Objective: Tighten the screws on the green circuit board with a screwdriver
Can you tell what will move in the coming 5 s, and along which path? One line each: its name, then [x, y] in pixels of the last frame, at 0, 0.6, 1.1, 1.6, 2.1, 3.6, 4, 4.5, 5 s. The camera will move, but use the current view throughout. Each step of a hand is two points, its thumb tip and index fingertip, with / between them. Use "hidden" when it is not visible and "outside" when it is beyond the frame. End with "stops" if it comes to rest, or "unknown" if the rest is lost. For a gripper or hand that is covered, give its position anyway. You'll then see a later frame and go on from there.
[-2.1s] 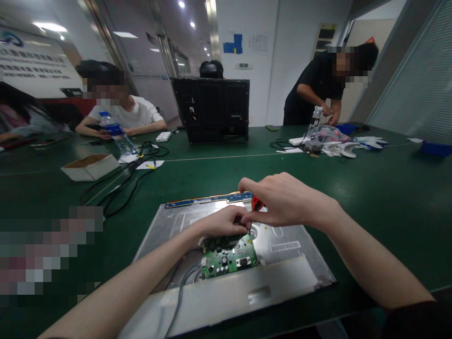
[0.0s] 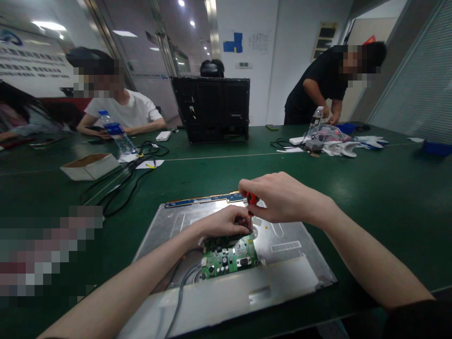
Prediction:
orange and black screwdriver: [251, 202] [253, 201] [253, 202] [253, 199] [253, 199] [284, 190] [296, 192] [291, 201] [290, 201]
left hand: [251, 235]/[250, 233] [251, 234]/[250, 233] [251, 234]/[250, 234] [251, 235]/[250, 235] [250, 234]/[249, 233] [211, 219]/[209, 221] [217, 245]/[221, 252] [249, 259]/[257, 263] [247, 269]/[257, 264]
right hand: [250, 206]/[247, 200] [253, 204]/[249, 198] [251, 204]/[250, 198] [249, 202]/[250, 194] [250, 204]/[250, 196] [280, 192]/[283, 184] [289, 192]/[295, 188] [286, 201]/[289, 197] [284, 202]/[288, 192]

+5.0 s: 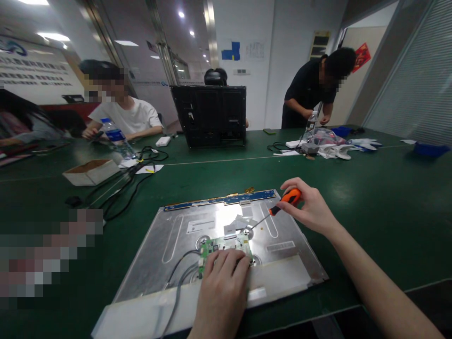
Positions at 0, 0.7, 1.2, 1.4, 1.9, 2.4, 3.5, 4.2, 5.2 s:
orange and black screwdriver: [282, 202] [266, 217] [270, 219] [269, 218] [267, 220] [267, 228] [261, 237] [259, 234] [256, 235]
left hand: [242, 268]/[253, 264] [260, 290]/[259, 272] [260, 292]/[258, 270] [260, 291]/[258, 269] [259, 291]/[258, 269] stops
right hand: [277, 203]/[281, 194] [257, 205]/[264, 209] [263, 207]/[267, 208] [260, 208]/[264, 209] [258, 211]/[263, 212] [257, 221]/[262, 221] [253, 241]/[249, 224] [250, 239]/[248, 219] [253, 240]/[245, 218]

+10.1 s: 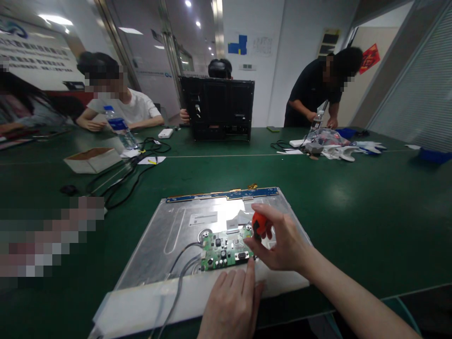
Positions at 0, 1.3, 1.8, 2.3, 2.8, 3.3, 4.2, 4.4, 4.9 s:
right hand: [251, 239]/[252, 210] [259, 237]/[253, 210] [254, 237]/[253, 212] [255, 232]/[255, 212] [261, 232]/[256, 207] [268, 237]/[256, 209] [252, 234]/[253, 212] stops

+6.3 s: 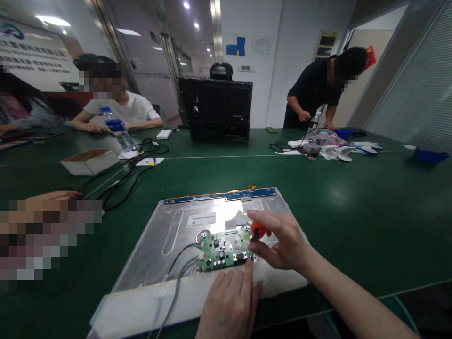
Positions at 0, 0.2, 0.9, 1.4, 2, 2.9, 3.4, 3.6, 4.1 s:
right hand: [252, 246]/[246, 217] [262, 237]/[246, 211] [261, 232]/[250, 209] [261, 234]/[250, 207] [260, 230]/[249, 204] [256, 233]/[254, 214] [260, 232]/[251, 211] [250, 235]/[251, 216] [254, 232]/[251, 213]

